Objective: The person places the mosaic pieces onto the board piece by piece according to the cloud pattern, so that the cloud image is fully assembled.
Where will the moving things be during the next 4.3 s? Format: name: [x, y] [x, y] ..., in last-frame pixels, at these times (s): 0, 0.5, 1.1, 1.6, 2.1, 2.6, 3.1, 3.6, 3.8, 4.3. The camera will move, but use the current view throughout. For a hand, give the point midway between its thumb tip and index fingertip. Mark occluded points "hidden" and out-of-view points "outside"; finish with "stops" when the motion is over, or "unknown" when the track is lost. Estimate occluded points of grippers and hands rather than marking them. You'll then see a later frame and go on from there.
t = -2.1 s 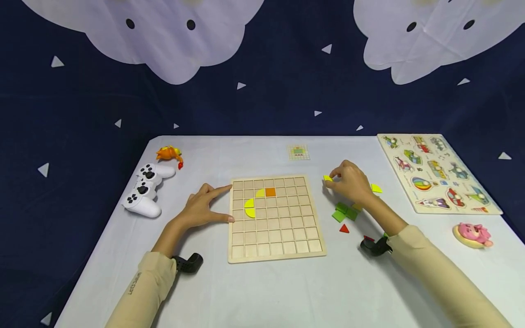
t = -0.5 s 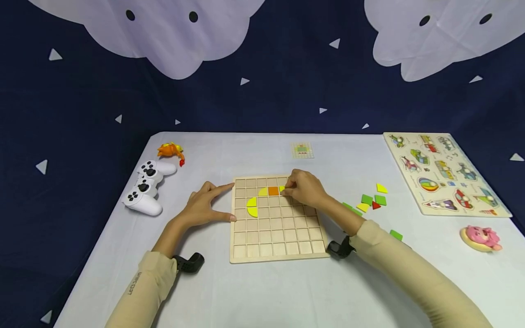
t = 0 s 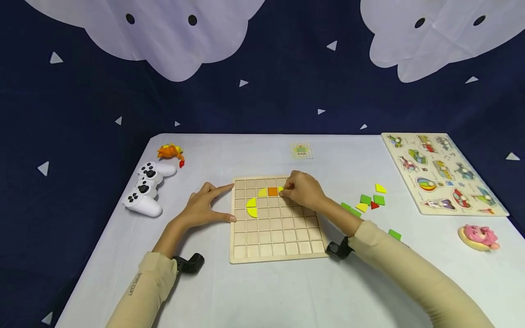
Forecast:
right hand: [284, 195] [275, 192] [247, 210] [248, 213] [292, 194] [336, 187] [368, 183] [379, 187] stops

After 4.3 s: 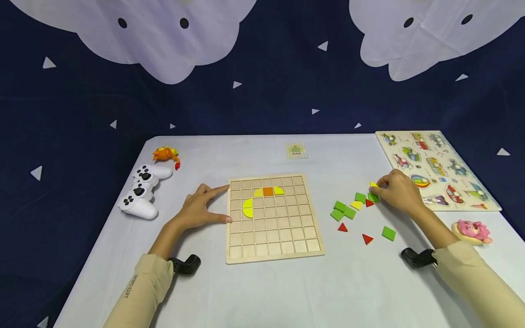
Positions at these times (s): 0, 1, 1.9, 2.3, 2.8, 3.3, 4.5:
yellow quarter-circle mosaic piece: [373, 185] [328, 185] [295, 196] [291, 197] stops
right hand: [375, 189] [330, 187] [296, 200] [293, 201] [291, 204] [291, 203] [358, 201]

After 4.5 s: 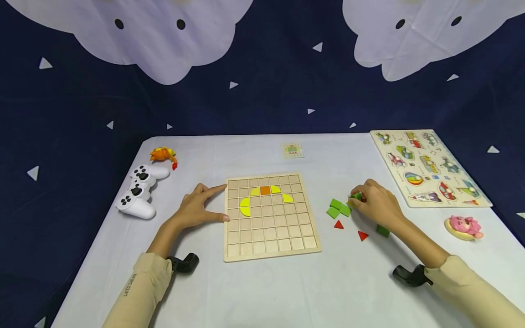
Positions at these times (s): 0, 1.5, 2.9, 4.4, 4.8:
yellow quarter-circle mosaic piece: hidden [355, 205] [355, 208] [313, 205] [296, 207]
right hand: [353, 199] [359, 207] [359, 210] [316, 208] [300, 213]

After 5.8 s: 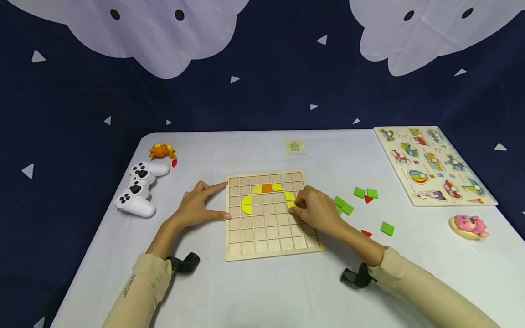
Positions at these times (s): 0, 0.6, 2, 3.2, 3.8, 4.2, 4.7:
green square mosaic piece: [339, 202] hidden [324, 194] [278, 200] [262, 199] [259, 198] [256, 199]
right hand: [294, 210] [326, 196] [327, 198] [282, 201] [265, 200] [262, 201] [260, 202]

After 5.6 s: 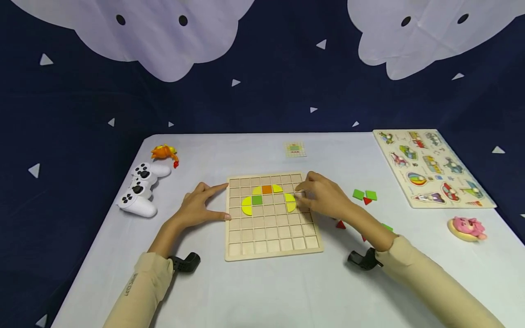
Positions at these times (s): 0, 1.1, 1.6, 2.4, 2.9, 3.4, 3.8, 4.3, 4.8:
green square mosaic piece: hidden [345, 210] [334, 204] [291, 205] [277, 202] [267, 198] stops
right hand: [298, 197] [348, 213] [338, 207] [294, 208] [279, 204] [270, 201] [269, 202] [269, 201] [300, 197]

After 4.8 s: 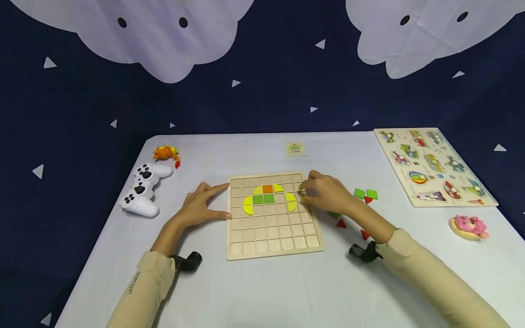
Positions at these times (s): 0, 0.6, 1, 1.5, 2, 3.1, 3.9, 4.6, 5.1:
green square mosaic piece: [359, 193] [359, 193] [358, 193] [359, 193] [340, 192] [293, 197] [278, 197] stops
right hand: [301, 197] [351, 191] [359, 194] [360, 196] [342, 195] [295, 198] [281, 200] [282, 197] [325, 189]

